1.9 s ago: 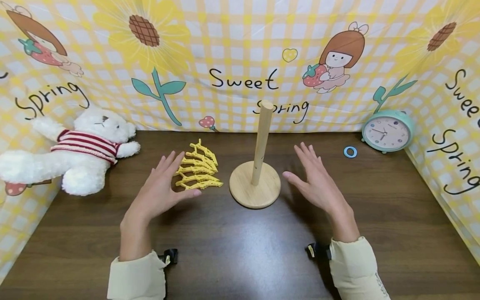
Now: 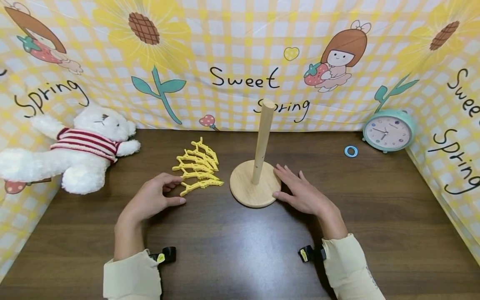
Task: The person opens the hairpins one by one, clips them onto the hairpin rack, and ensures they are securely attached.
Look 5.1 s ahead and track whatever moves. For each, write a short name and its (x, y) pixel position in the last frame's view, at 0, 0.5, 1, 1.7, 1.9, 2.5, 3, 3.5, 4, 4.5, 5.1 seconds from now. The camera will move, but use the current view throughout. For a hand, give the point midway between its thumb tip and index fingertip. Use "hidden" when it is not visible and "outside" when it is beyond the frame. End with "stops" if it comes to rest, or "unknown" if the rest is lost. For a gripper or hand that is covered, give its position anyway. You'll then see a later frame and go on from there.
yellow hair clip: (203, 183) (203, 184) (203, 184) (204, 182) (205, 180) (215, 167) (222, 164) (239, 165) (247, 166) (251, 165) (251, 166)
left hand: (178, 189) (177, 189) (178, 189) (180, 185) (179, 183) (190, 175) (202, 175) (215, 179) (226, 177) (230, 174) (231, 172)

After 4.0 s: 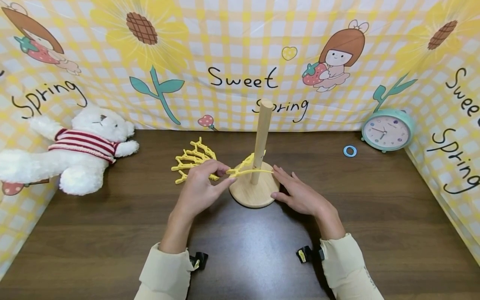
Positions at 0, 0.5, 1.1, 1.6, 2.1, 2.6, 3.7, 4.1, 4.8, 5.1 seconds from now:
yellow hair clip: (184, 178) (184, 178) (184, 178) (184, 178) (184, 178) (184, 178) (199, 176) (202, 177) (207, 166) (206, 152)
left hand: (224, 177) (229, 174) (230, 172) (229, 171) (221, 170) (185, 169) (175, 176) (178, 177) (183, 170) (182, 157)

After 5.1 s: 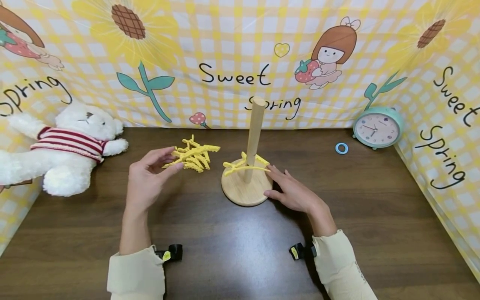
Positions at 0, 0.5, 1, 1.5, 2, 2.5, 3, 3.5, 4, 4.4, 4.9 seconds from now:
yellow hair clip: (197, 151) (213, 144) (228, 152) (242, 156) (247, 159) stops
left hand: (173, 156) (190, 152) (203, 157) (217, 160) (225, 163) (225, 165) (224, 167) (223, 166) (205, 159) (177, 153) (164, 156)

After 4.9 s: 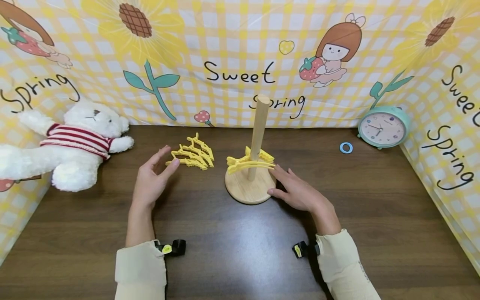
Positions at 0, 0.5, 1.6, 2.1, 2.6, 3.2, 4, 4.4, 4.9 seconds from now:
yellow hair clip: (188, 162) (188, 162) (196, 165) (196, 160) (203, 148) (212, 145) (242, 152) (248, 153) (249, 156)
left hand: (168, 153) (169, 154) (172, 166) (174, 160) (178, 152) (188, 151) (224, 158) (229, 160) (229, 160)

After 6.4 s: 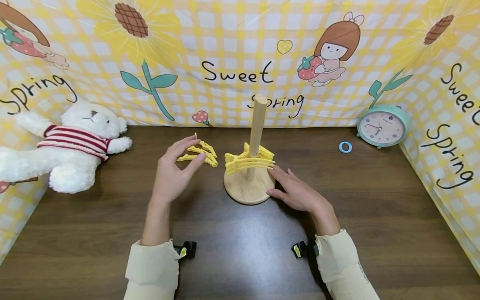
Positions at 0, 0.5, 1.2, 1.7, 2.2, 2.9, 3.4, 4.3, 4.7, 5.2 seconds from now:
yellow hair clip: (193, 157) (193, 157) (200, 164) (201, 167) (202, 164) (205, 146) (216, 142) (235, 149) (244, 150) (248, 150)
left hand: (195, 149) (182, 154) (179, 163) (178, 166) (177, 166) (178, 152) (189, 147) (213, 157) (222, 157) (226, 156)

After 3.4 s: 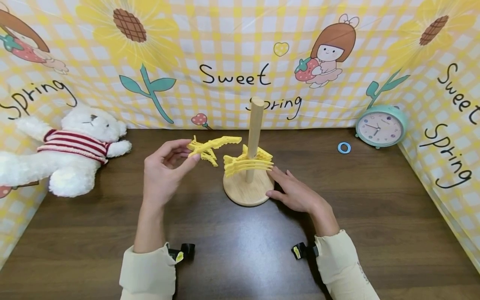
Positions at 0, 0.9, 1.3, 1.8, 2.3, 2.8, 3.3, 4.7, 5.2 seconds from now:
yellow hair clip: (214, 144) (233, 150) (243, 151) (246, 151) stops
left hand: (188, 149) (211, 159) (220, 159) (225, 158) (225, 159) (224, 158) (203, 155) (184, 151) (184, 155)

